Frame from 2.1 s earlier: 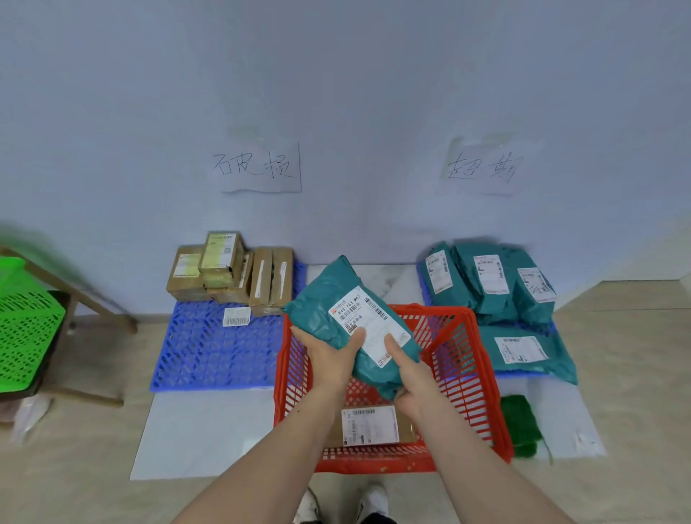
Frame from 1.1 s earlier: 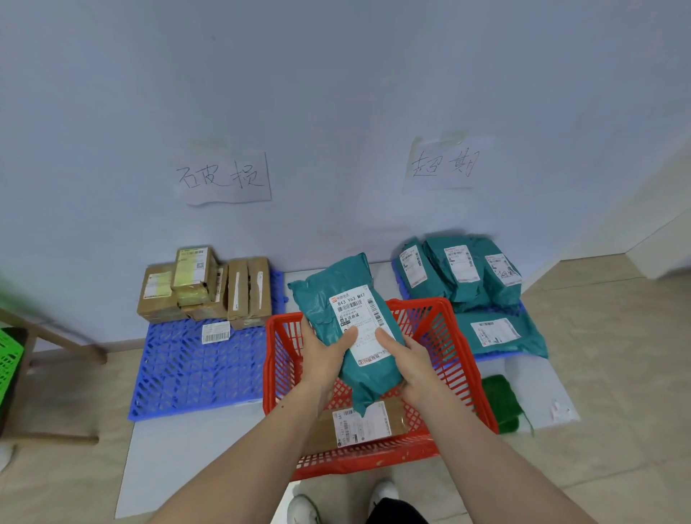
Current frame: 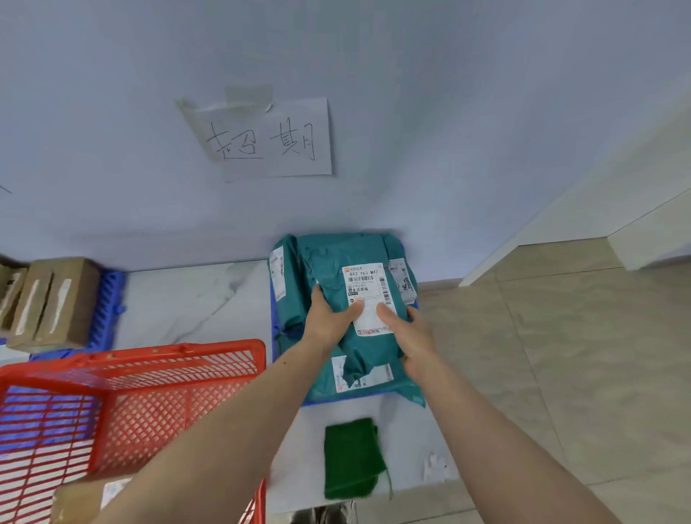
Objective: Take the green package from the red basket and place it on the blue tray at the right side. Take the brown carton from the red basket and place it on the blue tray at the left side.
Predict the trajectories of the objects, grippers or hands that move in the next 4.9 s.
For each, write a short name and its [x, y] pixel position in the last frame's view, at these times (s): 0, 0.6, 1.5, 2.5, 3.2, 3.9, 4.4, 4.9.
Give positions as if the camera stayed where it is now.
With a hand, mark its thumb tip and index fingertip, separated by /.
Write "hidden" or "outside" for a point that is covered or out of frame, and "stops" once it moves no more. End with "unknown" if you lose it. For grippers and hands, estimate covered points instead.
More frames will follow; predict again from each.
teal plastic mailer package: [352, 303] [380, 271] [380, 267] [377, 273] stops
long brown carton with white label: [103, 499] [103, 499] [103, 499] [103, 499] [135, 501] [91, 468] [24, 462] outside
left hand: [362, 300]/[336, 286] [380, 273]/[351, 241] [348, 278]/[321, 259] [96, 466]/[79, 457] [100, 484]/[61, 481] [32, 462]/[2, 442] outside outside
right hand: [373, 308]/[382, 307] [392, 273]/[398, 264] [390, 276]/[409, 270] [176, 426]/[192, 415] [175, 472]/[208, 461] [136, 449]/[161, 448] [93, 448]/[139, 440] outside/[80, 458]

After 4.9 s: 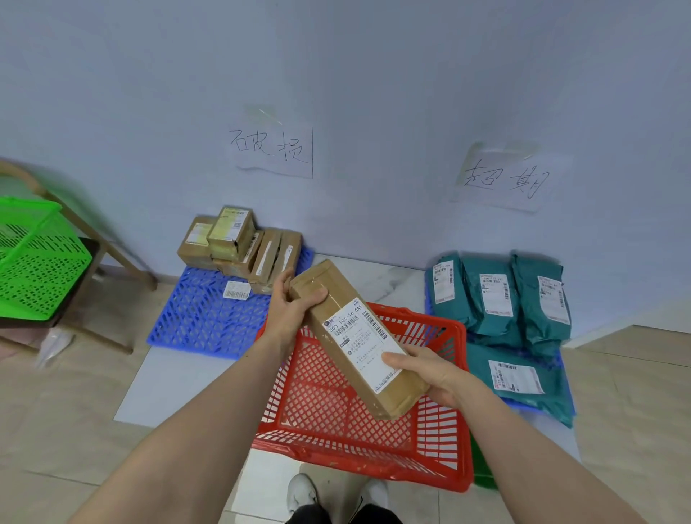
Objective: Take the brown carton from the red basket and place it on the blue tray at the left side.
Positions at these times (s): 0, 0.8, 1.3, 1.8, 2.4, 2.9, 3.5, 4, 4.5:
long brown carton with white label: [356, 339] [361, 312] [357, 316] [339, 319] [256, 317] [140, 308] [169, 292] [205, 298] [214, 299]
left hand: [329, 292]/[297, 270] [370, 341]/[345, 318] [365, 344]/[343, 320] [349, 346]/[331, 327] [263, 345]/[237, 327] [145, 328]/[113, 310] [155, 289]/[124, 281] [186, 293]/[160, 291] [194, 298]/[164, 290]
right hand: [378, 362]/[376, 355] [369, 335]/[369, 336] [366, 339]/[364, 338] [349, 342]/[346, 341] [266, 340]/[271, 337] [156, 333]/[189, 335] [187, 283]/[215, 301] [232, 291]/[242, 299] [238, 294]/[248, 297]

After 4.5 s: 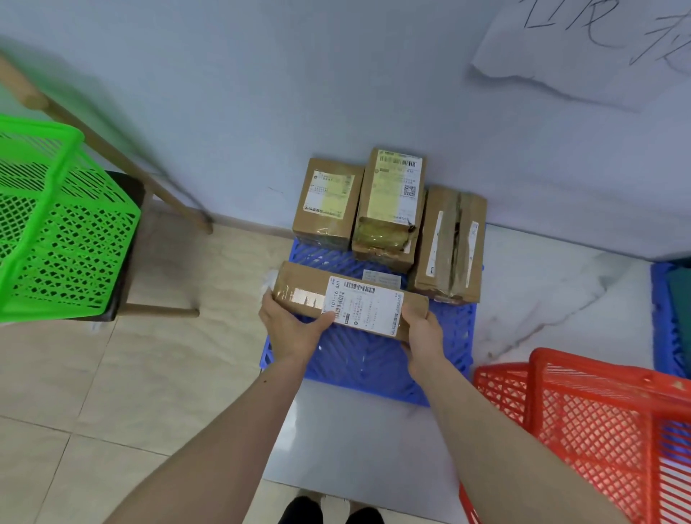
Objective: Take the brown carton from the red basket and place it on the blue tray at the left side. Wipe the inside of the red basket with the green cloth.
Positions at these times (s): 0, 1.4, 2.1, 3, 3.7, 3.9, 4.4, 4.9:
left hand: [335, 314]/[278, 291] [542, 471]/[519, 443] outside outside outside outside outside outside
right hand: [401, 308]/[407, 307] [618, 500]/[610, 487] outside outside outside outside outside outside

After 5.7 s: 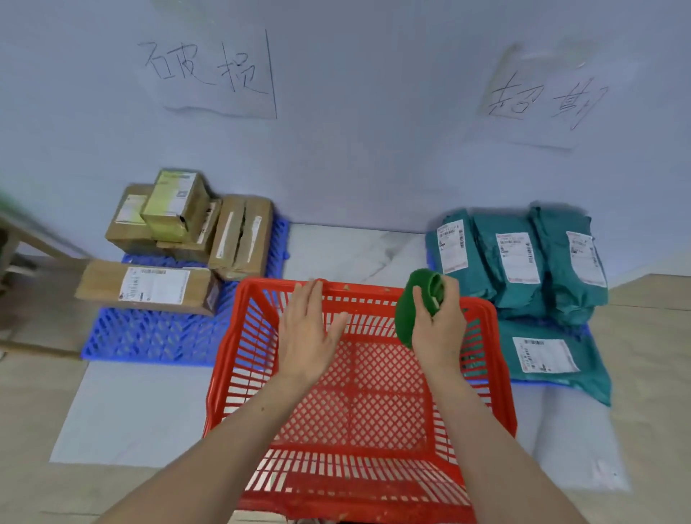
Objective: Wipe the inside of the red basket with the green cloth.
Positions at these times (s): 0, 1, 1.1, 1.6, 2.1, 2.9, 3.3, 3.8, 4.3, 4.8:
green cloth: [417, 307] [370, 347] [376, 352] [375, 331] [340, 315] [365, 327] [322, 322] [312, 314] [358, 308] [347, 292]
left hand: [344, 310]/[315, 280] [317, 295]/[311, 272] [318, 295]/[311, 272] [320, 297]/[312, 274] [313, 294]/[311, 273] [331, 323]/[311, 276] [322, 348]/[309, 278] [317, 332]/[307, 277] [324, 324]/[308, 279] [322, 324]/[308, 278]
right hand: [416, 288]/[423, 283] [376, 329]/[380, 321] [383, 331]/[388, 322] [392, 312]/[390, 309] [362, 305]/[355, 304] [381, 331]/[384, 321] [328, 313]/[328, 315] [328, 301]/[322, 305] [354, 299]/[388, 296] [337, 301]/[348, 286]

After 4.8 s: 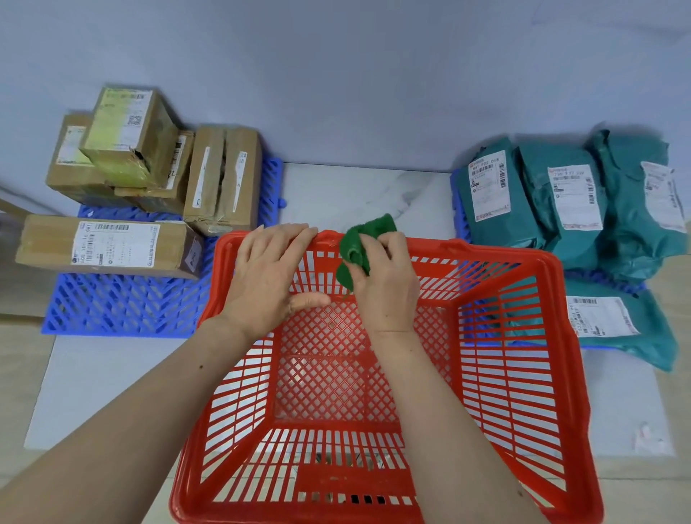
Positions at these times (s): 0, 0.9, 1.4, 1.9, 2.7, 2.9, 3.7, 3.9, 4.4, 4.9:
green cloth: [364, 247] [421, 276] [452, 275] [412, 276] [432, 260] [417, 253] [417, 349] [416, 407] [365, 520] [420, 506]
left hand: [334, 291]/[311, 231] [337, 293]/[311, 232] [336, 295]/[313, 230] [333, 294]/[312, 229] [333, 288]/[312, 230] [333, 288]/[313, 230] [334, 356]/[315, 270] [341, 455]/[329, 364] outside/[333, 481] outside/[326, 460]
right hand: [351, 260]/[365, 240] [391, 271]/[411, 266] [442, 260]/[460, 257] [419, 263]/[425, 258] [423, 259]/[437, 237] [406, 250]/[423, 230] [423, 356]/[410, 340] [426, 415]/[414, 404] [354, 508]/[361, 517] outside/[389, 485]

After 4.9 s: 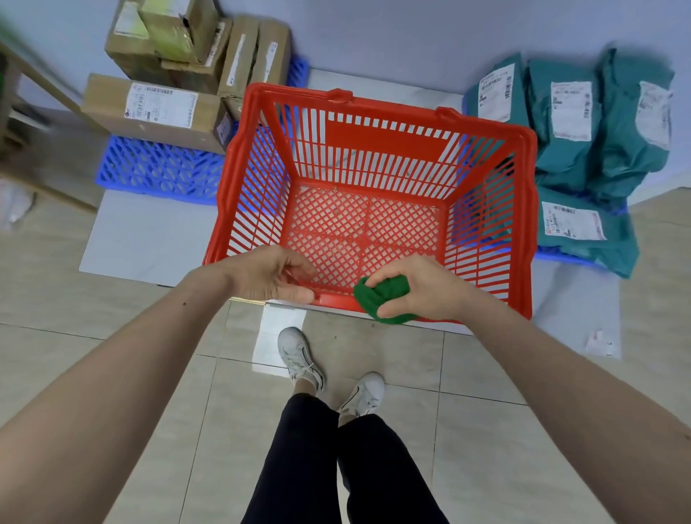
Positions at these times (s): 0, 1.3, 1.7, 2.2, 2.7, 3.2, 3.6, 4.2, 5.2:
green cloth: [384, 298] [367, 291] [384, 263] [400, 292] [348, 286] [343, 281] [408, 273] [374, 280] [351, 207]
left hand: [315, 299]/[318, 275] [330, 302]/[328, 265] [328, 299]/[315, 232] [330, 288]/[315, 230] [315, 254]/[304, 237] [315, 249]/[304, 239] [317, 248]/[306, 240] [319, 251]/[305, 244] [327, 188]/[302, 133]
right hand: [377, 312]/[363, 285] [362, 294]/[350, 276] [378, 253]/[370, 254] [399, 294]/[383, 293] [354, 291]/[339, 292] [337, 271]/[321, 266] [414, 267]/[400, 273] [376, 278]/[368, 281] [343, 244]/[352, 209]

